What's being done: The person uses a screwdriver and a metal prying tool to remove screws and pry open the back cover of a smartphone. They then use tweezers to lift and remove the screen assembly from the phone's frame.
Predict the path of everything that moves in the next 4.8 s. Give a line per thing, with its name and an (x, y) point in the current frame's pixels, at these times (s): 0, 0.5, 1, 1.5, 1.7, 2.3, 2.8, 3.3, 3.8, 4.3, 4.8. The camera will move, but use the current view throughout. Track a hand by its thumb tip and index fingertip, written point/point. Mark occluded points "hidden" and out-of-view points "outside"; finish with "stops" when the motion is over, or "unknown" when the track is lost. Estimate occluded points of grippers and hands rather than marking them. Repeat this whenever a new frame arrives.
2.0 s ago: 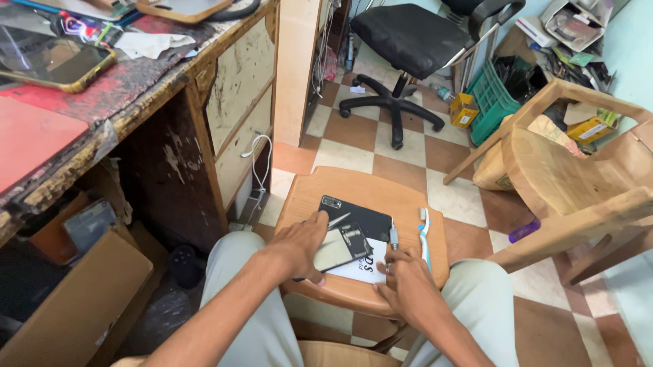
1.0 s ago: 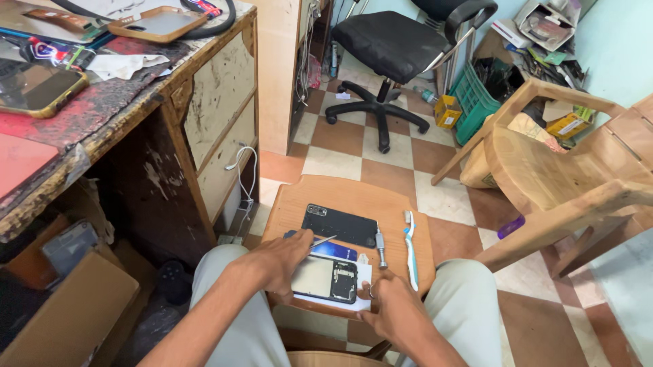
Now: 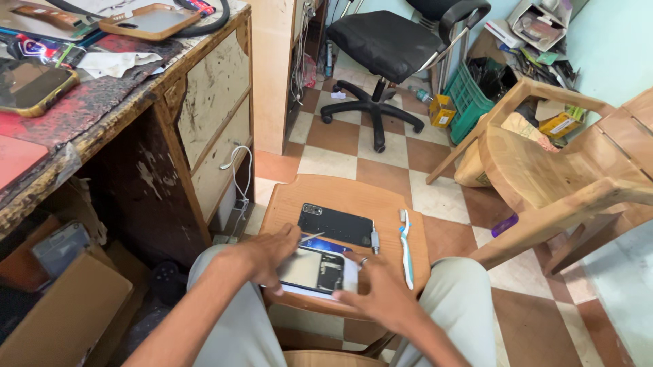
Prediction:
opened smartphone body: (304, 270) (310, 267) (350, 238) (419, 231) (423, 235) (433, 227) (421, 229) (350, 260) (322, 262) stops
white paper with black lettering: (321, 279) (325, 295) (354, 269) (426, 263) (429, 264) (434, 253) (421, 256) (366, 286) (335, 278) stops
blue printed card: (321, 247) (321, 247) (321, 247) (321, 247) (323, 259) (313, 249) (309, 261) (296, 255) hidden hidden hidden
metal tweezers: (306, 239) (299, 215) (272, 195) (291, 221) (291, 220) (271, 200) (279, 195) (271, 197) (297, 223) (306, 225) (310, 231)
left hand: (277, 296)/(295, 238) (292, 276)/(285, 227) (276, 232)/(266, 211) (290, 273)/(280, 223) (303, 267)/(283, 231) (284, 234)/(268, 217) (286, 237)/(274, 205) (277, 233)/(264, 208) (296, 299)/(286, 233) (295, 299)/(289, 217) (297, 299)/(297, 225)
right hand: (338, 296)/(349, 251) (327, 300)/(340, 250) (351, 265)/(373, 229) (419, 252)/(428, 236) (421, 254)/(420, 232) (429, 243)/(430, 238) (421, 245)/(423, 242) (361, 285)/(371, 239) (335, 273)/(339, 245) (351, 238)/(352, 211) (358, 243)/(354, 202)

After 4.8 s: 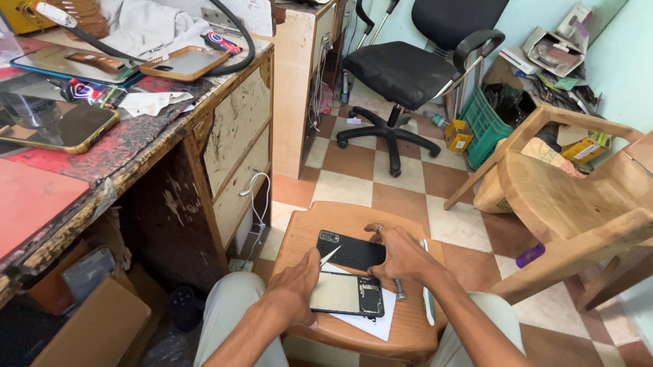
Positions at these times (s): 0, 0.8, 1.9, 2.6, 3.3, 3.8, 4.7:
black phone back cover: (353, 252) (357, 218) (349, 230) stops
small flat black piece: hidden (373, 253) (374, 256) (367, 264) (359, 257) (342, 254) (333, 257)
left hand: (312, 329)/(313, 251) (312, 328)/(315, 263) (309, 276)/(310, 262) (308, 277)/(315, 268) (315, 274)/(313, 274) (316, 268)/(312, 272) (316, 274)/(314, 276)
right hand: (374, 271)/(370, 228) (376, 237)/(380, 205) (380, 260)/(378, 254) (364, 257)/(373, 252) (365, 261)/(369, 256) (348, 258)/(349, 257) (344, 257)/(341, 253)

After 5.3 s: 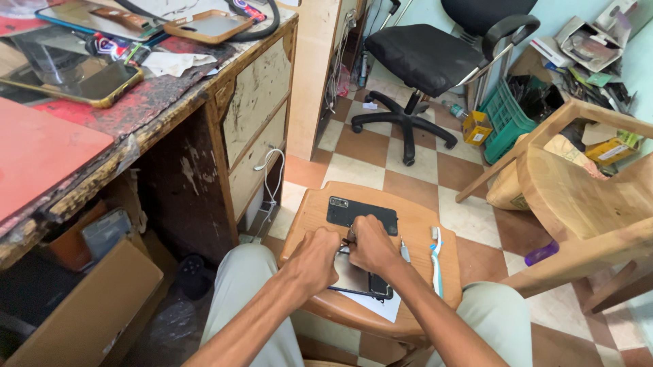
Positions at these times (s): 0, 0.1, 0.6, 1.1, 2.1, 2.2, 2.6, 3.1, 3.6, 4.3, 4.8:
metal tweezers: (343, 244) (343, 244) (338, 243) (311, 198) (354, 245) (355, 245) (357, 245) (357, 244) (341, 224) (360, 245) (363, 241)
left hand: (327, 266)/(329, 251) (328, 266)/(331, 252) (317, 259)/(320, 252) (293, 217)/(304, 204) (337, 250)/(350, 242) (338, 249)/(349, 241) (337, 249)/(351, 242) (326, 252)/(345, 241) (313, 224)/(328, 217) (330, 247)/(348, 241) (335, 242)/(348, 237)
right hand: (356, 245)/(355, 240) (357, 245)/(356, 239) (356, 248)/(352, 241) (398, 250)/(395, 243) (397, 252)/(390, 245) (397, 252)/(390, 245) (399, 260)/(387, 247) (393, 263)/(387, 254) (421, 243)/(413, 231) (392, 251)/(387, 244) (401, 249)/(396, 239)

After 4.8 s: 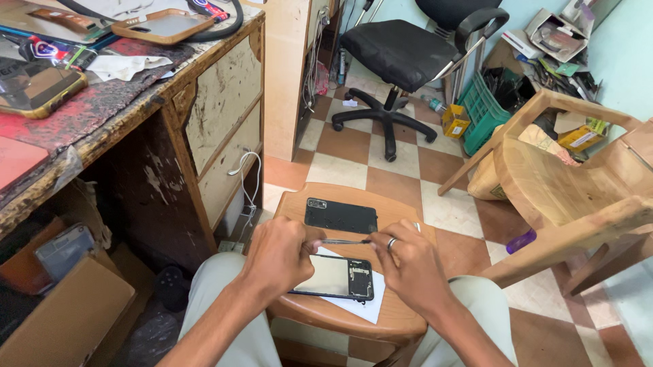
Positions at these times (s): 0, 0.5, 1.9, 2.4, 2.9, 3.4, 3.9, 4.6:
metal tweezers: (337, 242) (334, 241) (349, 246) (339, 252) (343, 252) (351, 257) (353, 254) (319, 272)
left hand: (308, 244)/(321, 238) (314, 245)/(323, 240) (327, 251)/(336, 260) (316, 254)/(328, 261) (320, 262)/(319, 269) (347, 259)/(344, 263) (355, 261)/(346, 275) (335, 254)/(337, 284)
right hand: (376, 247)/(371, 237) (403, 261)/(401, 251) (386, 240)/(385, 232) (377, 248)/(376, 241) (377, 244)/(376, 237) (378, 252)/(375, 243) (381, 247)/(378, 240) (413, 239)/(413, 231)

